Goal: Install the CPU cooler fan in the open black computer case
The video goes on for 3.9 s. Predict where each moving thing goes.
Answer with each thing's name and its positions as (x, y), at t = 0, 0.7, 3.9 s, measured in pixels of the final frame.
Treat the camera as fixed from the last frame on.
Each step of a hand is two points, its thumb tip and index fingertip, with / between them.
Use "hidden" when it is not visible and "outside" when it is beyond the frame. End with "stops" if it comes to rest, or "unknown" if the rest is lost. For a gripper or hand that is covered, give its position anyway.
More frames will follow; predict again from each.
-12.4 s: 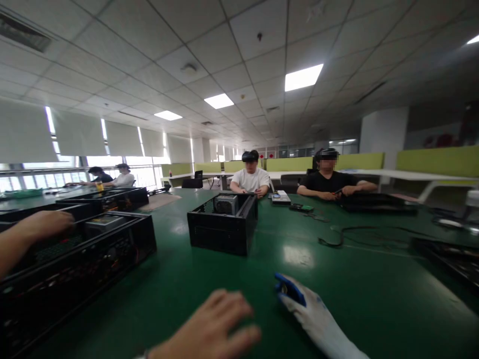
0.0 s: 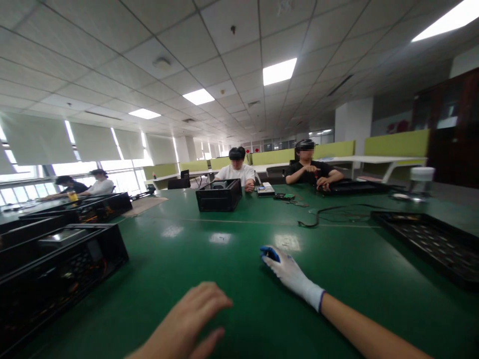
open black computer case: (219, 195) (220, 226) (215, 185)
left hand: (222, 304)/(231, 281) (223, 229)/(215, 231) unknown
right hand: (264, 256)/(263, 249) (272, 246)/(271, 240) (261, 283)/(250, 275)

